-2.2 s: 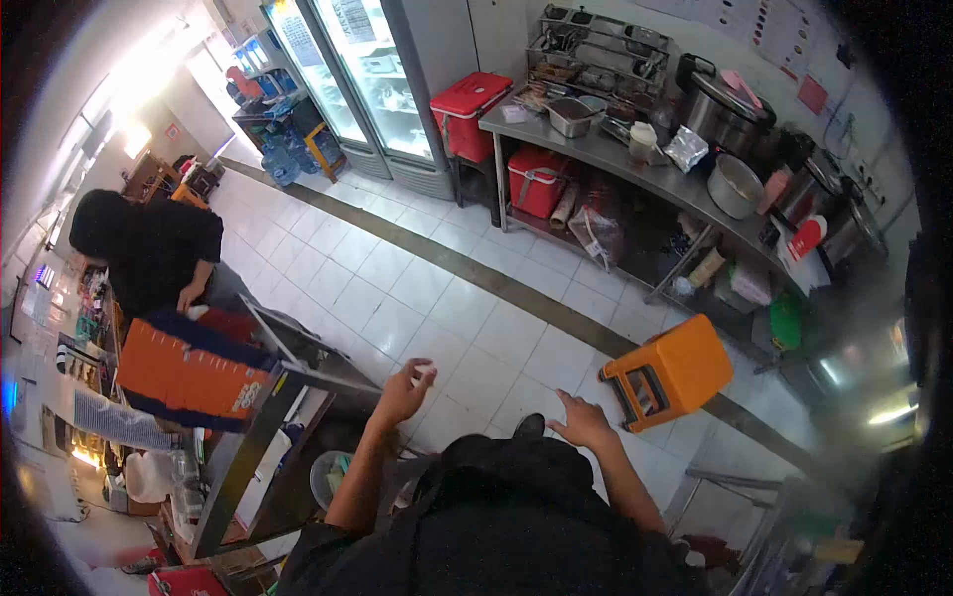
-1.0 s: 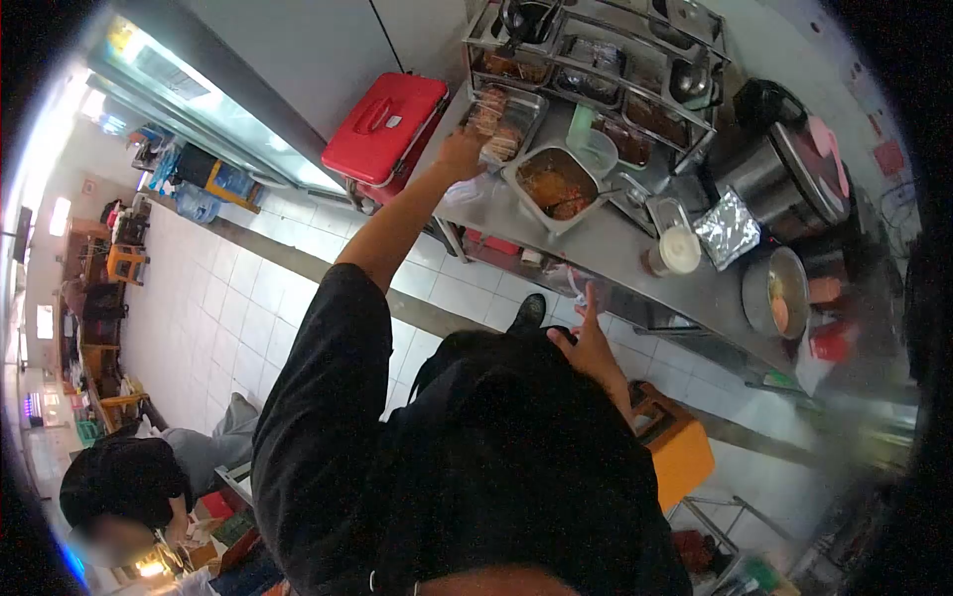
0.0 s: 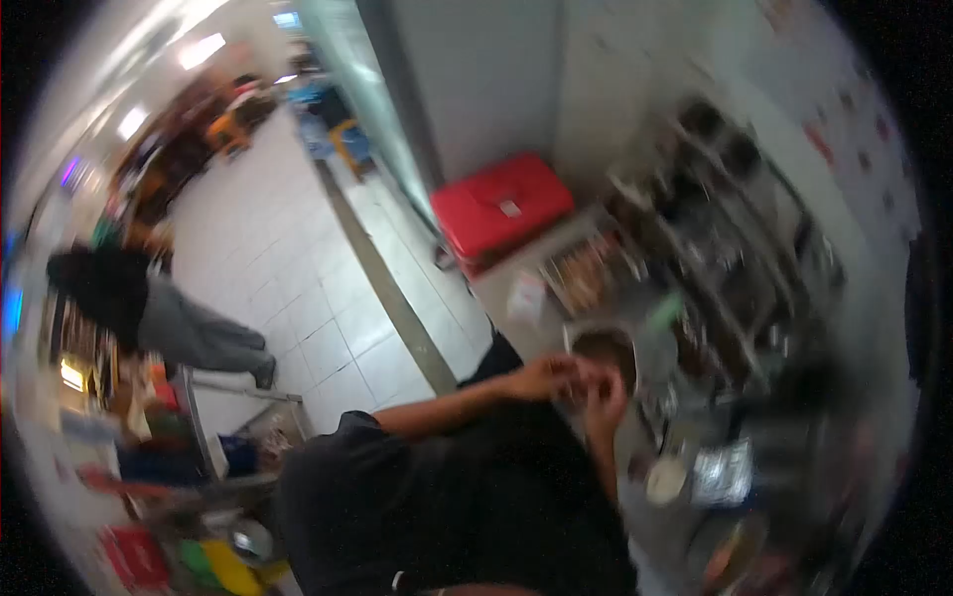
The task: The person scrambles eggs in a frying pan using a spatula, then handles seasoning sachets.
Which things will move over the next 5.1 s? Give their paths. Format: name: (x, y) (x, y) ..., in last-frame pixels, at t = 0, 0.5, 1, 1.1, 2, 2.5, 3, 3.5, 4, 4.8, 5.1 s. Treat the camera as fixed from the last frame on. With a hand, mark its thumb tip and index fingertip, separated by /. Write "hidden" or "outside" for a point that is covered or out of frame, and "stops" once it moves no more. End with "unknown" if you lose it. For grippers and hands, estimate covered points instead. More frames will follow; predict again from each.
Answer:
small clear zip bag: (578, 387) (553, 319) (568, 323) (571, 324) (604, 332) (592, 335) (584, 335) (574, 353) (562, 362) (541, 355) (550, 338)
left hand: (577, 381)/(588, 377) (560, 304)/(562, 309) (555, 329)/(558, 330) (559, 322)/(561, 323) (598, 332)/(605, 326) (587, 335)/(592, 331) (578, 337)/(579, 336) (565, 350)/(564, 346) (561, 356)/(555, 360) (530, 351)/(519, 365) (536, 341)/(543, 313)
right hand: (592, 373)/(596, 372) (643, 356)/(655, 348) (648, 351)/(653, 350) (659, 349)/(663, 343) (569, 365)/(611, 323) (592, 347)/(598, 330) (583, 352)/(595, 344) (569, 364)/(576, 344) (552, 374)/(560, 375) (560, 367)/(565, 360) (556, 370)/(561, 366)

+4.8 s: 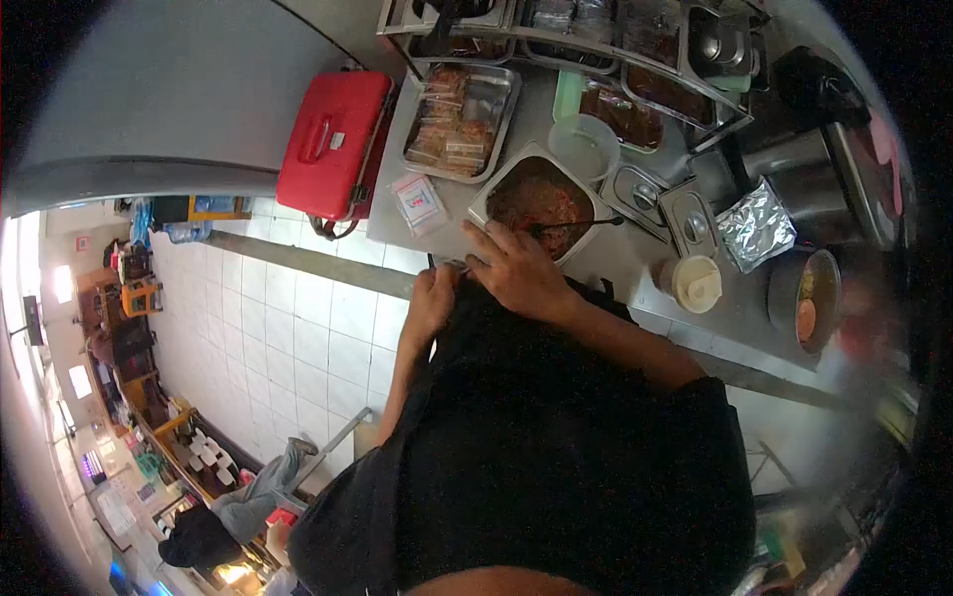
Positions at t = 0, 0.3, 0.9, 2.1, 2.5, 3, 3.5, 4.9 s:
black serving spoon: (575, 225) (575, 225) (575, 225) (534, 205) (552, 188) (548, 195) (547, 219) (545, 206)
small clear zip bag: (459, 267) (450, 245) (450, 241) (463, 202) (461, 190) (460, 194) (459, 196) (448, 201)
left hand: (449, 266)/(454, 284) (443, 257)/(422, 228) (471, 248)/(444, 213) (443, 179)/(484, 173) (439, 176)/(476, 164) (431, 173)/(467, 160) (429, 172)/(467, 158) (425, 176)/(461, 168)
right hand: (481, 271)/(481, 258) (483, 272)/(486, 263) (532, 227)/(534, 217) (548, 213)/(548, 205) (570, 206)/(570, 202) (555, 216)/(558, 207) (563, 233)/(562, 230) (555, 221)/(551, 220)

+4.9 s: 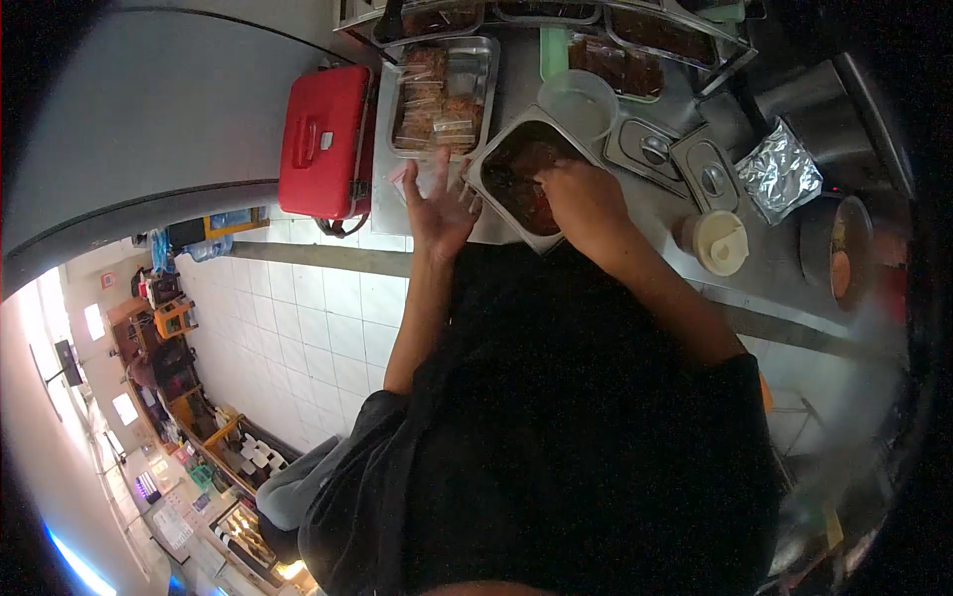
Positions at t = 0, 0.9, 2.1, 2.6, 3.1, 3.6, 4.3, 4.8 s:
black serving spoon: (530, 179) (543, 174) (566, 194) (561, 169) (550, 213) (536, 177) (546, 156) (552, 215)
left hand: (405, 165)/(446, 149) (413, 165)/(461, 155) (412, 166)/(465, 156) (414, 167)/(464, 157) (412, 173)/(461, 163) stops
right hand: (552, 191)/(549, 190) (548, 189)/(546, 175) (586, 212)/(592, 207) (574, 189)/(576, 186) (573, 196)/(576, 201) (548, 181)/(550, 176) (562, 166)/(563, 163) (577, 211)/(569, 206)

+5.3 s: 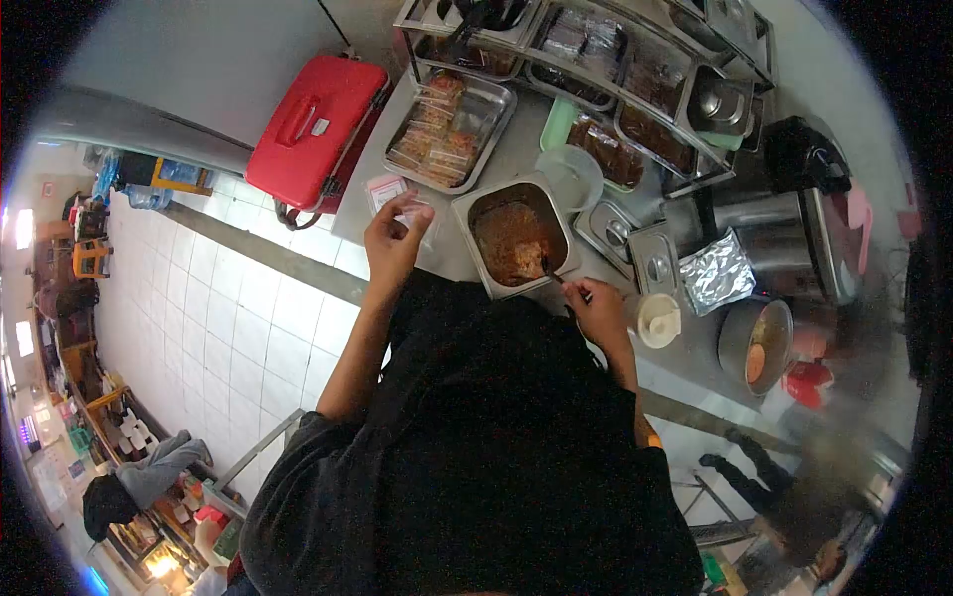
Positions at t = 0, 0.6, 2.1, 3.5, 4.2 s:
black serving spoon: (554, 276) (548, 279) (561, 269) (569, 261) (569, 245)
small clear zip bag: (417, 218) (421, 228) (456, 238) (481, 226) (511, 229)
left hand: (429, 210)/(415, 193) (445, 232)/(416, 202) (478, 250)/(457, 208) (496, 235)/(480, 192) (533, 249)/(508, 172)
right hand: (566, 285)/(572, 289) (557, 287)/(556, 294) (571, 277)/(577, 271) (580, 274)/(583, 269) (577, 261)/(586, 249)

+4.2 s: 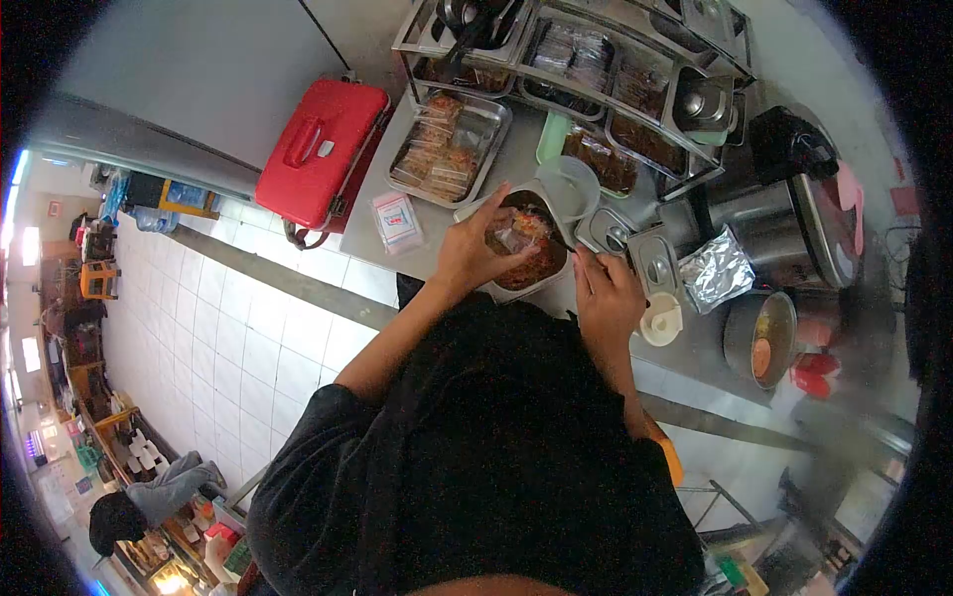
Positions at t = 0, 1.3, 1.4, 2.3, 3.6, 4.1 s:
small clear zip bag: (511, 235) (508, 232) (507, 230) (489, 280) (526, 254) (452, 108)
left hand: (533, 254)/(505, 182) (532, 246)/(497, 179) (530, 245)/(499, 182) (453, 277)/(458, 268) (529, 244)/(534, 231) (481, 146)/(495, 134)
right hand: (575, 262)/(583, 249) (572, 256)/(577, 244) (568, 258)/(575, 246) (494, 265)/(486, 253) (555, 240)/(554, 234) (567, 241)/(576, 216)

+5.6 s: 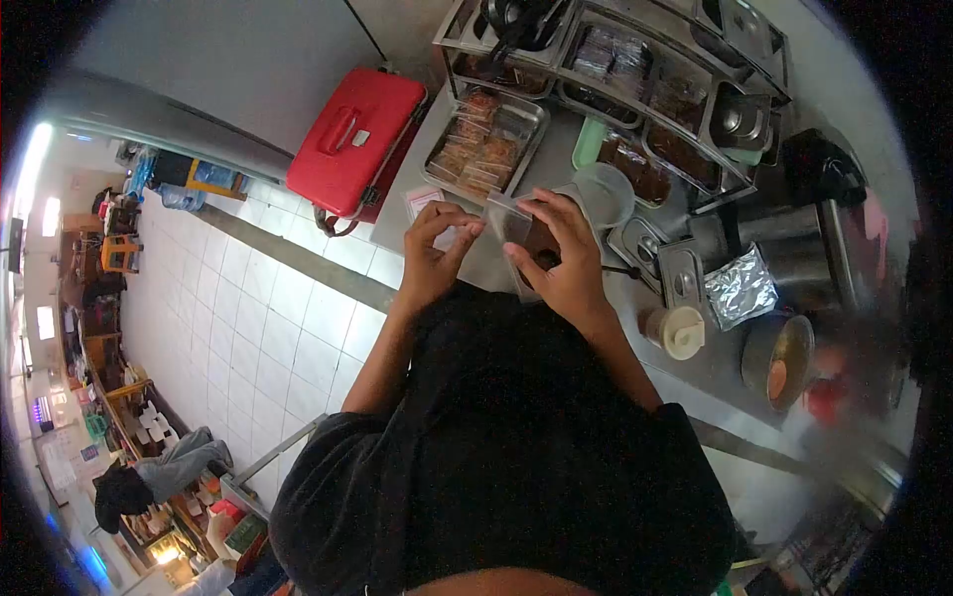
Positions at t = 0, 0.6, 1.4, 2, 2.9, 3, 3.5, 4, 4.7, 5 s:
small clear zip bag: (514, 238) (489, 268) (482, 281) (484, 280) (467, 277) (468, 279) (468, 289) (485, 293) (477, 339) (463, 362)
left hand: (476, 225)/(472, 221) (471, 247)/(472, 251) (475, 261)/(471, 257) (467, 252)/(464, 255) (445, 225)/(456, 253) (448, 226)/(460, 256) (444, 257)/(455, 257) (497, 313)/(491, 262) (482, 326)/(472, 321) (478, 340)/(453, 348)
right hand: (519, 242)/(531, 197) (499, 288)/(501, 274) (489, 285)/(481, 291) (516, 287)/(512, 282) (477, 294)/(475, 278) (482, 288)/(471, 291) (502, 280)/(489, 279) (491, 309)/(506, 302) (497, 335)/(492, 316) (512, 387)/(494, 376)

